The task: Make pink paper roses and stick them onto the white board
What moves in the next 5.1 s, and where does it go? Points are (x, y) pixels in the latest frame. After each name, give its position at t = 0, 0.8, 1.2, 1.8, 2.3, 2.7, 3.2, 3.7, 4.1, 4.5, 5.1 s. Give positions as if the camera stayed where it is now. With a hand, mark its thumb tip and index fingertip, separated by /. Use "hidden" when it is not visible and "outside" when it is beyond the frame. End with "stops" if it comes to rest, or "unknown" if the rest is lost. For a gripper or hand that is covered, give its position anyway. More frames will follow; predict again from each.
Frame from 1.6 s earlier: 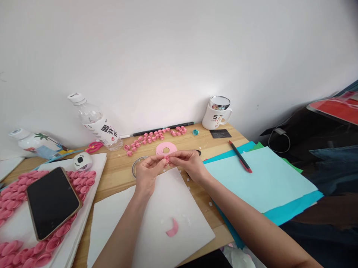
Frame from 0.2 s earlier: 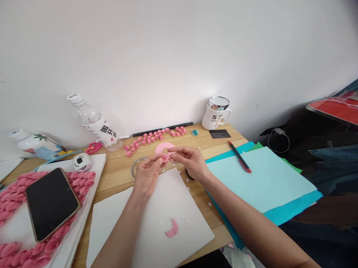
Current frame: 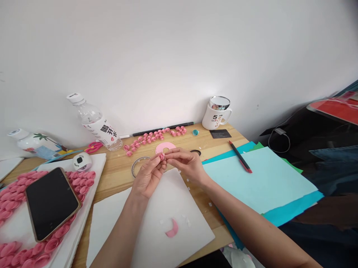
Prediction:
pink paper rose: (162, 157) (164, 158) (166, 158) (167, 160) (167, 161) (163, 161) (165, 164) (132, 150) (137, 155) (140, 154) (137, 154)
black-handled scissors: (194, 157) (194, 157) (194, 157) (194, 157) (194, 157) (194, 157) (194, 157) (194, 157) (194, 157) (194, 157) (185, 161)
left hand: (162, 157)/(161, 155) (164, 160)/(164, 156) (166, 161)/(165, 156) (168, 163)/(166, 160) (166, 163)/(165, 161) (162, 162)/(162, 161) (164, 162)/(162, 162) (133, 150)/(129, 150) (140, 153)/(138, 154) (142, 154)/(140, 153) (138, 153)/(137, 154)
right hand: (169, 161)/(166, 157) (168, 163)/(165, 159) (170, 160)/(167, 157) (170, 158)/(167, 159) (170, 159)/(168, 160) (169, 160)/(167, 161) (169, 161)/(166, 160) (167, 165)/(164, 167) (157, 172)/(151, 172) (150, 168)/(148, 168) (191, 164)/(184, 157)

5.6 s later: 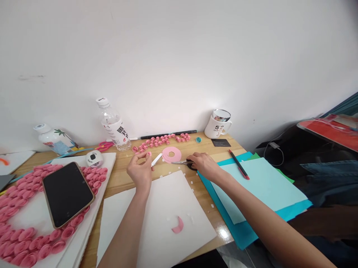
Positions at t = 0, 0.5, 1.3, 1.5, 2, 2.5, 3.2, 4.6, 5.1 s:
pink paper rose: (149, 154) (149, 154) (149, 154) (150, 155) (154, 157) (160, 158) (171, 159) (172, 161) (176, 163)
black-handled scissors: (189, 163) (178, 164) (172, 165) (173, 165) (193, 162) (206, 158) stops
left hand: (151, 153)/(148, 153) (152, 152)/(149, 153) (151, 152)/(148, 153) (152, 152)/(149, 154) (157, 155)/(154, 157) (162, 164)/(164, 166) (171, 160)/(169, 159) (175, 161)/(172, 161) (179, 163)/(177, 163)
right hand: (196, 164)/(188, 161) (174, 175)/(171, 162) (170, 171)/(174, 172) (170, 171)/(172, 169) (195, 164)/(189, 158) (192, 160)/(189, 162) (186, 163)/(187, 165) (176, 162)/(178, 162) (177, 162)/(176, 165)

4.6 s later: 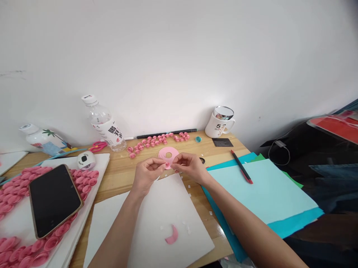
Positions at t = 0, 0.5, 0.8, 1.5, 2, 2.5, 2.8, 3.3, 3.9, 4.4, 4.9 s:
pink paper rose: (167, 165) (171, 167) (171, 168) (170, 167) (161, 161) (167, 165) (171, 167) (173, 170) (172, 168) stops
left hand: (170, 166)/(167, 165) (175, 168)/(172, 167) (174, 170)/(171, 167) (171, 167)/(168, 165) (161, 160)/(160, 159) (167, 165)/(167, 163) (171, 167)/(170, 167) (173, 170)/(172, 167) (172, 168)/(168, 167) (173, 168)/(170, 168) (170, 165)/(170, 166)
right hand: (171, 167)/(174, 166) (173, 166)/(172, 168) (174, 168)/(172, 171) (176, 163)/(176, 167) (173, 169)/(173, 166) (177, 165)/(173, 168) (177, 163)/(175, 166) (176, 166)/(168, 168) (174, 171)/(164, 159) (170, 176)/(164, 164) (172, 169)/(168, 161)

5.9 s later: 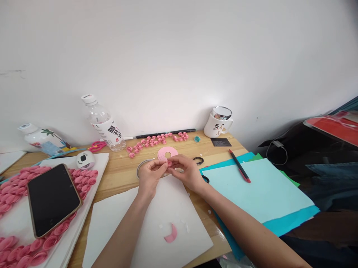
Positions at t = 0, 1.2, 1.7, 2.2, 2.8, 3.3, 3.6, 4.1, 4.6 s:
pink paper rose: (169, 164) (171, 138) (169, 138) (170, 137) (176, 138) stops
pink paper rose: (129, 149) (129, 149) (129, 149) (129, 149) (129, 149) (129, 149) (129, 149) (130, 149) (141, 145)
left hand: (171, 164)/(168, 163) (153, 156)/(153, 157) (152, 157)/(152, 157) (152, 157)/(152, 157) (151, 157)/(152, 156) (150, 157)/(151, 157) (152, 159)/(151, 157) (137, 162)/(132, 154) (143, 154)/(137, 151)
right hand: (169, 169)/(167, 161) (168, 140)/(169, 141) (172, 139)/(166, 138) (173, 137)/(166, 137) (178, 137)/(172, 139) (181, 136)/(175, 136) (178, 136)/(172, 135) (127, 150)/(131, 149) (137, 146)/(138, 141)

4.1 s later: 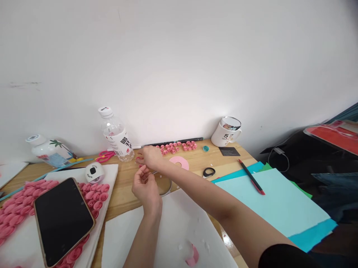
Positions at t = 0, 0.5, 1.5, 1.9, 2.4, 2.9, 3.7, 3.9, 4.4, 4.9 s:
pink paper rose: (140, 159) (154, 157) (192, 176) (190, 178) (190, 181) (191, 184) (189, 181) stops
left hand: (151, 173)/(146, 165) (159, 166)/(151, 162) (186, 172)/(184, 169) (184, 173)/(180, 172) (185, 175)/(181, 174) (185, 179)/(181, 178) stops
right hand: (139, 160)/(141, 159) (152, 157)/(151, 152) (188, 175)/(185, 172) (186, 178)/(182, 172) (185, 181)/(182, 175) (187, 181)/(184, 179) (186, 177)/(187, 182) stops

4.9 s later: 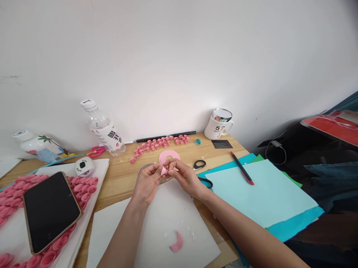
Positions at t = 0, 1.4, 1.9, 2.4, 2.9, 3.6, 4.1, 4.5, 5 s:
curled pink paper scrap: hidden hidden hidden hidden (170, 170) (178, 227) (205, 266) stops
left hand: (169, 168)/(165, 172) (163, 166)/(160, 170) (167, 166)/(162, 168) (171, 171)/(165, 171) (163, 164)/(159, 166) (164, 164)/(161, 164) (168, 166)/(167, 165) stops
right hand: (170, 170)/(170, 175) (168, 176)/(169, 178) (169, 171)/(173, 165) (171, 169)/(173, 170) (173, 168)/(175, 168) (180, 198)/(167, 205) (171, 168)/(171, 167) (172, 168)/(169, 169) (174, 168)/(171, 171)

